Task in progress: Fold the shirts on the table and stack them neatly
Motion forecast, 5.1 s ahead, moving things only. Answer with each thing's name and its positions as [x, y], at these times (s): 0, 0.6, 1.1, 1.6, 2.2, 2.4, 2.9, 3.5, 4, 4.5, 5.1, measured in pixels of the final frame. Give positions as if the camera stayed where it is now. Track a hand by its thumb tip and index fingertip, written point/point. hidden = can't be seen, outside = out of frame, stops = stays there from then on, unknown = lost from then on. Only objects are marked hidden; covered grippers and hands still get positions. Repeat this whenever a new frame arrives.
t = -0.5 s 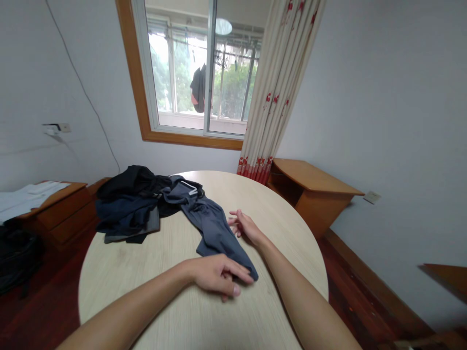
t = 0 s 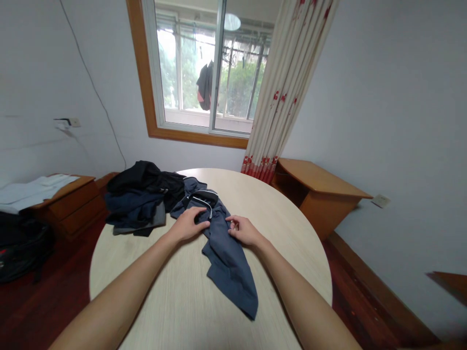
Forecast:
gray-blue polo shirt with black collar: [217, 236] [225, 234] [229, 230] [222, 226] [223, 223] [221, 226] [207, 221] [210, 274] [209, 273] [212, 281] [214, 258]
left hand: [209, 222]/[208, 211] [208, 240]/[209, 232] [212, 222]/[213, 226] [212, 226]/[210, 227] [213, 237]/[218, 234] [216, 236]/[218, 233] [140, 214]/[147, 214] [203, 238]/[206, 217] [208, 236]/[208, 230] [212, 233]/[211, 231] [176, 194]/[173, 191]
right hand: [230, 232]/[224, 221] [246, 217]/[241, 216] [253, 214]/[249, 213] [228, 227]/[221, 220] [222, 235]/[213, 228] [224, 226]/[222, 229] [289, 194]/[281, 201] [227, 234]/[225, 225] [226, 233]/[223, 226] [234, 223]/[230, 221] [268, 200]/[265, 200]

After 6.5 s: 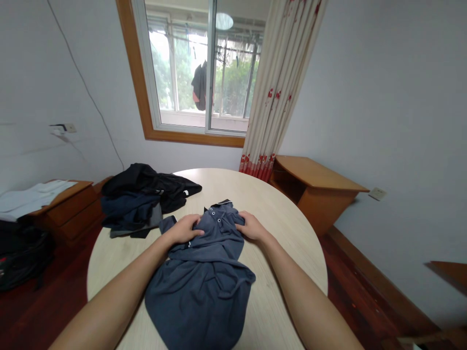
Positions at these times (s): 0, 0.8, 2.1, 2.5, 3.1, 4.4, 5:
gray-blue polo shirt with black collar: [206, 264] [211, 252] [215, 253] [215, 253] [216, 256] [210, 226] [214, 220]
left hand: [203, 231]/[198, 228] [190, 210]/[194, 199] [192, 233]/[193, 223] [184, 209]/[185, 210] [220, 243]/[223, 243] [200, 219]/[205, 221] [173, 196]/[173, 202]

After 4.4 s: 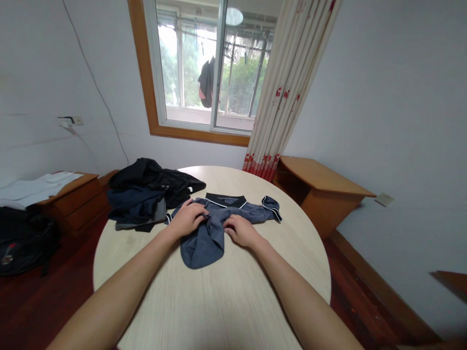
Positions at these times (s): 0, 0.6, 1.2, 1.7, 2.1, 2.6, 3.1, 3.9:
gray-blue polo shirt with black collar: [214, 224] [218, 218] [216, 216] [218, 230] [231, 268] [227, 264] [228, 248] [232, 235]
left hand: [204, 216]/[208, 218] [179, 191]/[178, 197] [176, 191]/[176, 194] [140, 186]/[156, 191] [195, 200]/[194, 206] [207, 227]/[204, 207] [216, 195]/[206, 192] [216, 195]/[210, 189]
right hand: [226, 231]/[223, 230] [252, 205]/[254, 206] [234, 224]/[229, 220] [295, 206]/[281, 210] [257, 209]/[257, 210] [246, 213]/[252, 205] unknown

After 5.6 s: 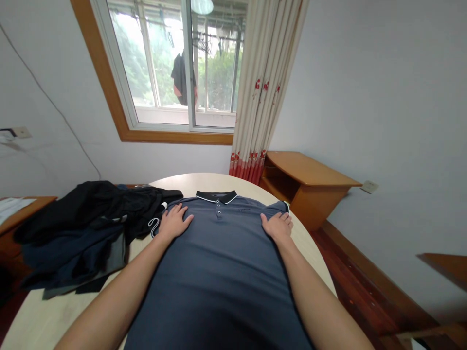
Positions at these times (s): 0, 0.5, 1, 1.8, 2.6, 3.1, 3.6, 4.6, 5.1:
gray-blue polo shirt with black collar: [219, 264] [217, 265] [220, 254] [222, 241] [220, 251] stops
left hand: [191, 215]/[186, 207] [198, 223]/[191, 215] [206, 215]/[200, 201] unknown
right hand: [263, 214]/[282, 213] [248, 219]/[250, 208] [236, 220]/[247, 203] [238, 189]/[248, 184] [224, 216]/[230, 208] [248, 215]/[253, 209] [228, 237]/[227, 223] [216, 286]/[207, 241] [219, 253]/[218, 230]

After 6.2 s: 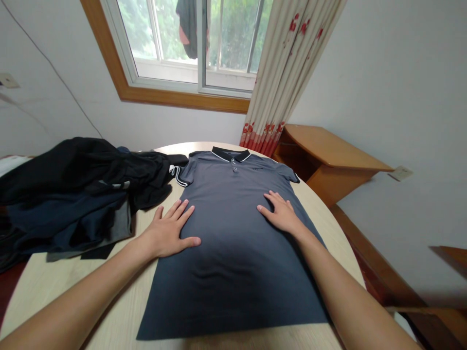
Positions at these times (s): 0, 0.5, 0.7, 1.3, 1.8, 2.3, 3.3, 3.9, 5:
gray-blue polo shirt with black collar: [233, 227] [232, 226] [233, 227] [243, 247] [237, 242] [238, 237] [237, 239] [237, 238] [234, 235]
left hand: [200, 236]/[195, 206] [189, 210]/[192, 209] [187, 212]/[192, 214] [191, 253]/[198, 247] [181, 198]/[180, 193] [182, 200]/[174, 207] [174, 168]/[166, 163] [217, 177]/[208, 175] [210, 170]/[201, 161]
right hand: [258, 206]/[263, 195] [256, 205]/[259, 195] [256, 205]/[259, 195] [278, 232]/[279, 217] [237, 186]/[240, 179] [236, 180]/[244, 173] [240, 177]/[243, 174] [241, 176]/[243, 173] [242, 173]/[251, 169]

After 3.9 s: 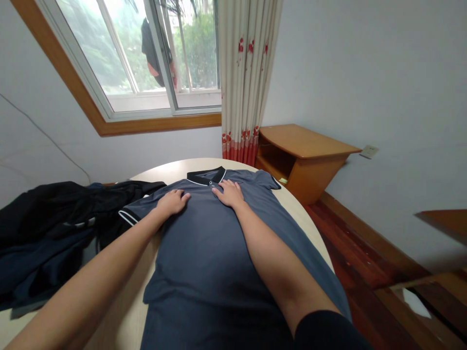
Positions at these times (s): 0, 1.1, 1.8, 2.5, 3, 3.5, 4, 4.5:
left hand: [190, 193]/[184, 193] [183, 188]/[175, 181] [176, 208]/[163, 195] [203, 270]/[210, 240] outside outside [187, 267]/[188, 237] [184, 270]/[185, 239]
right hand: [213, 188]/[217, 184] [214, 184]/[224, 179] [223, 185]/[228, 183] unknown

